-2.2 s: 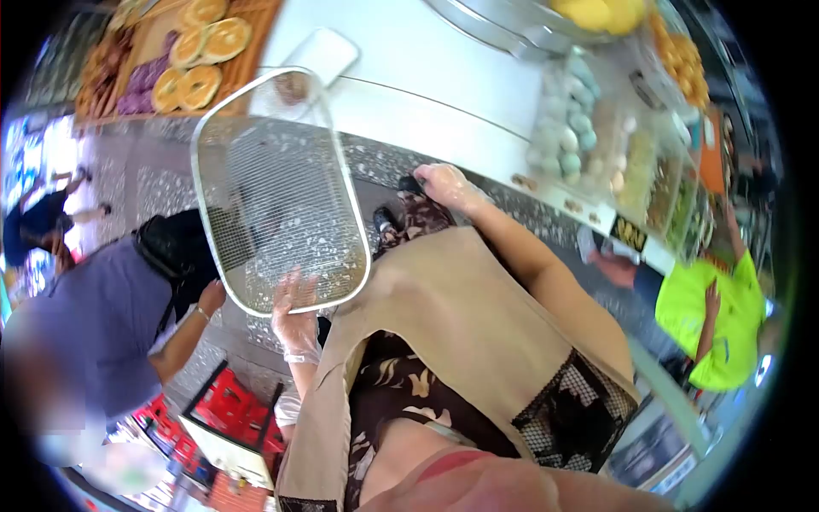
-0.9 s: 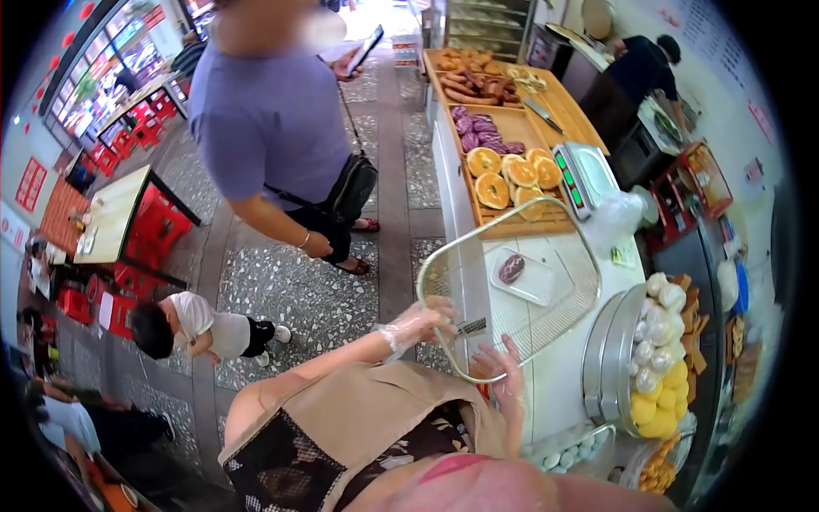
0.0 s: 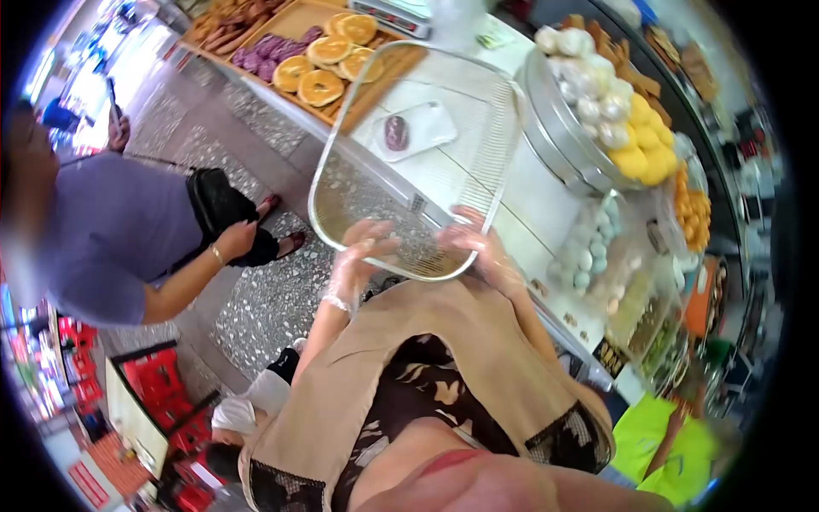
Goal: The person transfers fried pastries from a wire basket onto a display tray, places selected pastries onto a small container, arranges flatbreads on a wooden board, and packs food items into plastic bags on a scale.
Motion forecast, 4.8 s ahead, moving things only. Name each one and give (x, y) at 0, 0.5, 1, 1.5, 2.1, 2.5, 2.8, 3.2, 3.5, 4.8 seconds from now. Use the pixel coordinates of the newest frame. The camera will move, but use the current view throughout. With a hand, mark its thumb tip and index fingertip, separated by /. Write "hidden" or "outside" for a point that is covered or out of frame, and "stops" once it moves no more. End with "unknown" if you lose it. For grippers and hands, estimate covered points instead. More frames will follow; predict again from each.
rectangular wire mesh basket: (417, 160) (494, 112) (451, 112) (427, 87) stops
small white rectangular tray: (416, 131) (414, 131) (319, 147) (275, 51) (274, 31) (263, 11) (250, 7) (239, 7) (240, 11) (215, 24)
purple bun with white stripes: (395, 132) (395, 133) (302, 149) (257, 58) (260, 28) (250, 9) (237, 6) (225, 9) (225, 12) (205, 23)
round golden fried pastry: hidden hidden hidden (206, 38) (206, 38) (206, 38) (203, 37) (206, 36) (191, 31) (227, 33)
round golden fried pastry: hidden hidden hidden hidden (199, 20) (199, 20) (199, 20) (199, 20) (199, 20) (185, 7)
left hand: (365, 239)/(369, 218) (385, 146)/(373, 151) (287, 162)/(287, 162) (242, 73)/(249, 73) (210, 25)/(215, 27) (190, 34)/(183, 37) (197, 26)/(182, 34) (198, 26)/(186, 35) (174, 21)/(182, 21) (178, 9)/(189, 4)
right hand: (457, 242)/(449, 215) (516, 185)/(515, 158) (457, 150)/(457, 142) (409, 54)/(425, 53) (275, 2)/(286, 8) outside outside outside outside (218, 7)/(224, 12)

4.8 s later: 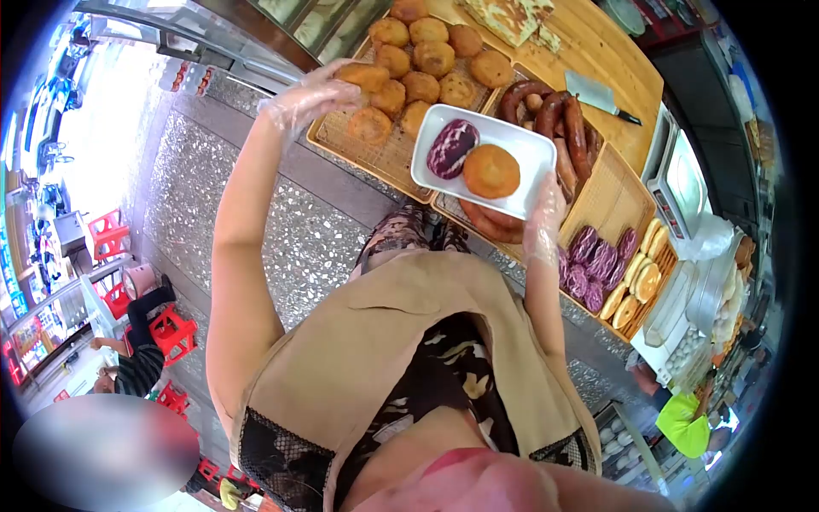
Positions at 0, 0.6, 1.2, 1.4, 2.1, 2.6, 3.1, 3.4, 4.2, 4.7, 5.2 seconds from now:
small white rectangular tray: (484, 161) (480, 177) (514, 203) (523, 196) (532, 172) (573, 209) (573, 198) (584, 228) (587, 340) (576, 332) (577, 309)
purple bun with white stripes: (453, 148) (446, 155) (482, 193) (495, 182) (504, 149) (554, 177) (552, 168) (571, 196) (579, 317) (573, 310) (578, 280)
round golden fried pastry: (491, 172) (502, 195) (512, 221) (521, 216) (493, 159) (518, 176) (542, 194) (549, 219) (564, 322) (554, 313) (555, 282)
round golden fried pastry: (362, 78) (546, 174) (551, 197) (562, 198) (565, 166) (598, 213) (599, 206) (606, 242) (608, 352) (594, 349) (594, 323)
round golden fried pastry: (388, 97) (388, 97) (387, 93) (388, 88) (559, 218) (580, 251) (575, 235) (571, 265) (581, 361) (567, 356) (562, 324)
left hand: (362, 97)/(368, 64) (543, 196)/(561, 151) (408, 105)/(373, 72) (404, 104)/(377, 77) (571, 259)/(602, 212) (592, 280)/(630, 253) (546, 137)/(559, 159) (567, 161)/(574, 175) (589, 298)/(594, 301) (587, 289)/(589, 296) (592, 264)/(592, 261)
right hand: (549, 175)/(537, 169) (562, 183)/(545, 169) (578, 216)/(562, 215) (585, 220)/(572, 213) (588, 208)/(571, 192) (612, 252)/(601, 235) (624, 259)/(602, 231) (616, 304)/(605, 277) (585, 408)/(592, 381) (592, 389)/(594, 366) (587, 351)/(589, 336)

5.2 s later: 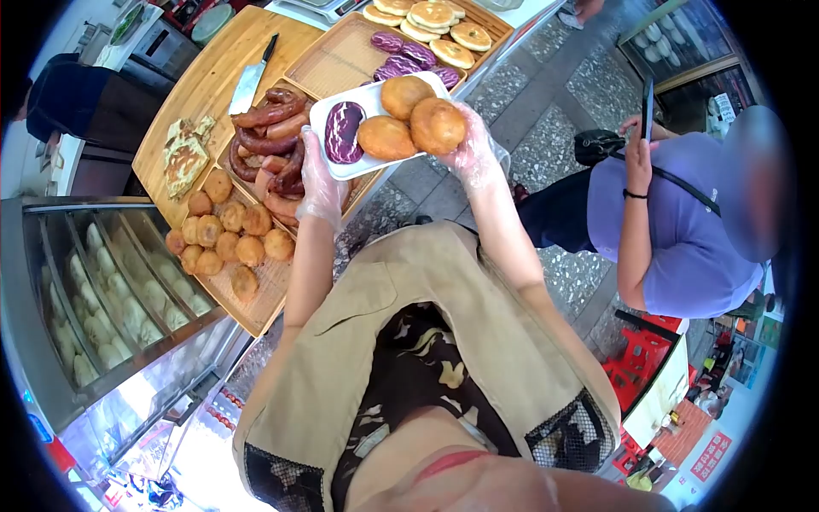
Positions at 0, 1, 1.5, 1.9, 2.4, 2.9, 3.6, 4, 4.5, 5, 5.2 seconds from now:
small white rectangular tray: (381, 125) (370, 113) (383, 117) (403, 119) (414, 118) (417, 117) (432, 117) (429, 119) (432, 126) (435, 115) (429, 117)
purple bun with white stripes: (344, 132) (332, 121) (343, 121) (363, 119) (375, 114) (381, 109) (397, 105) (397, 110) (404, 96) (401, 85) (393, 90)
round golden fried pastry: (386, 138) (369, 134) (380, 139) (401, 139) (409, 137) (417, 132) (430, 130) (424, 134) (430, 138) (438, 119) (427, 123)
round golden fried pastry: (407, 99) (394, 94) (409, 102) (430, 105) (444, 107) (450, 105) (466, 105) (460, 107) (464, 111) (465, 100) (458, 101)
round golden fried pastry: (438, 125) (420, 124) (431, 133) (450, 140) (461, 142) (468, 142) (479, 142) (473, 144) (479, 147) (478, 137) (473, 136)
left hand: (311, 128)/(327, 117) (370, 153)/(360, 121) (382, 156)/(375, 123) (401, 159)/(394, 122) (413, 159)/(406, 122) (390, 145)/(377, 109) (394, 129)/(391, 100) (397, 140)/(381, 102) (387, 113)/(401, 79) (449, 142)/(428, 91) (439, 146)/(420, 98)
right hand: (449, 100)/(431, 99) (437, 96)/(412, 96) (451, 107)/(426, 103) (469, 117)/(447, 111) (484, 123)/(460, 115) (489, 124)/(468, 114) (502, 126)/(483, 115) (497, 127)/(478, 119) (499, 128)/(480, 120) (502, 123)/(481, 114) (496, 118)/(475, 111)

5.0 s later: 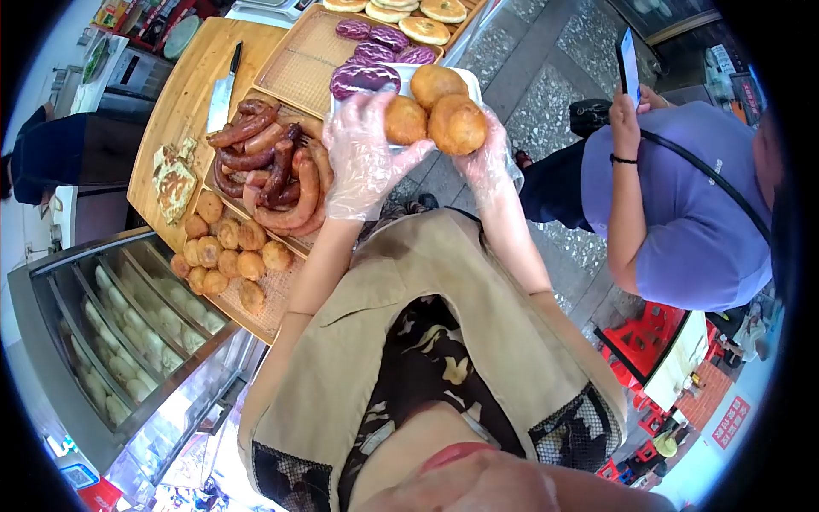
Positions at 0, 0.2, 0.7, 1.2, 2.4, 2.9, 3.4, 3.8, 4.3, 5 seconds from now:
small white rectangular tray: (407, 108) (400, 111) (389, 112) (409, 87) (415, 23) outside outside outside outside outside
purple bun with white stripes: (365, 82) (355, 89) (330, 88) (368, 63) outside outside outside outside outside outside
round golden fried pastry: (403, 120) (393, 126) (378, 127) (400, 115) (409, 62) (493, 7) outside outside outside hidden
round golden fried pastry: (438, 86) (429, 89) (417, 90) (428, 76) (449, 39) (524, 3) outside outside outside hidden
round golden fried pastry: (457, 125) (451, 126) (443, 123) (452, 109) (476, 71) (530, 27) (560, 5) outside outside hidden
left hand: (420, 143)/(386, 91) (409, 148)/(380, 100) (359, 124)/(311, 89) (425, 121)/(386, 50) (491, 78)/(498, 31) outside outside outside outside outside
right hand: (481, 107)/(458, 99) (473, 102)/(450, 96) (463, 99)/(440, 95) (475, 86)/(452, 83) (496, 61)/(470, 51) (549, 23)/(536, 16) (576, 4)/outside outside outside outside

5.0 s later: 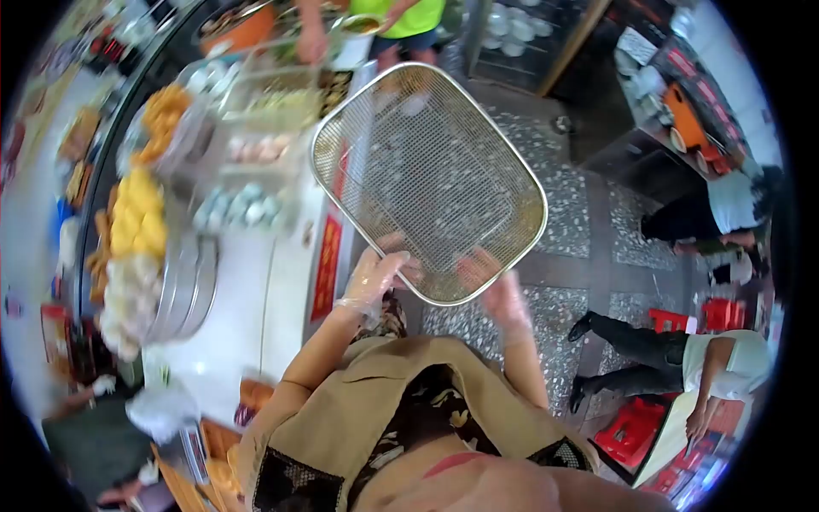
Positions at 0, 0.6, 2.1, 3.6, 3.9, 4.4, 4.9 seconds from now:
rectangular wire mesh basket: (429, 183) (574, 69) hidden (568, 69) (513, 24) outside outside
crumpled clear plastic bag: hidden (636, 82) (636, 82) (518, 32) (510, 17) outside outside
left hand: (403, 255)/(398, 238) (526, 92)/(519, 86) (578, 38)/(586, 29) (523, 29)/(521, 27) (514, 13)/(512, 11) outside outside
right hand: (511, 265)/(476, 248) (599, 116)/(609, 109) (535, 171)/(540, 185) (577, 83)/(578, 79) (521, 26)/(519, 22) outside outside

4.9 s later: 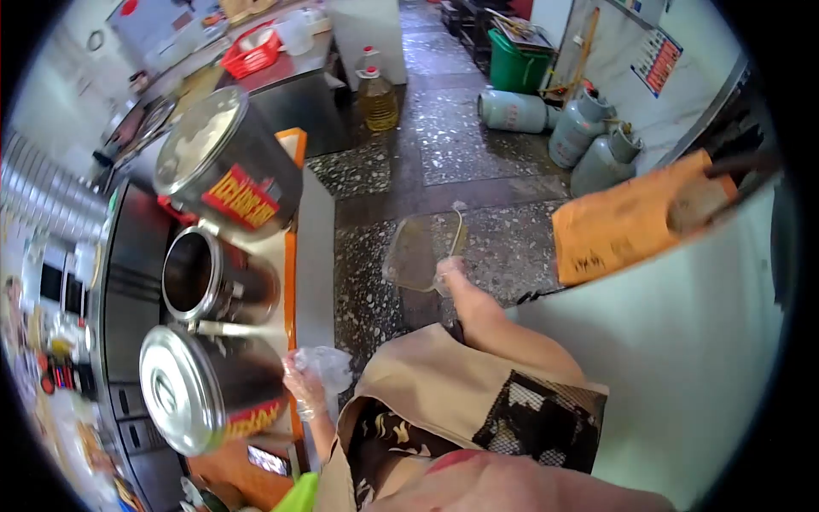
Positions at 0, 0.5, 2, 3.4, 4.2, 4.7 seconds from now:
rectangular wire mesh basket: (425, 251) (453, 85) hidden hidden hidden hidden
crumpled clear plastic bag: (322, 371) (312, 118) outside (188, 67) (131, 141) (102, 213)
left hand: (305, 362)/(299, 355) (307, 145)/(307, 139) (379, 15)/(372, 16) (212, 77)/(212, 79) (143, 152)/(138, 154) (119, 218)/(119, 221)
right hand: (447, 260)/(452, 260) (459, 103)/(453, 107) (388, 17)/(383, 25) (207, 75)/(205, 74) (146, 153)/(145, 156) (112, 230)/(117, 230)

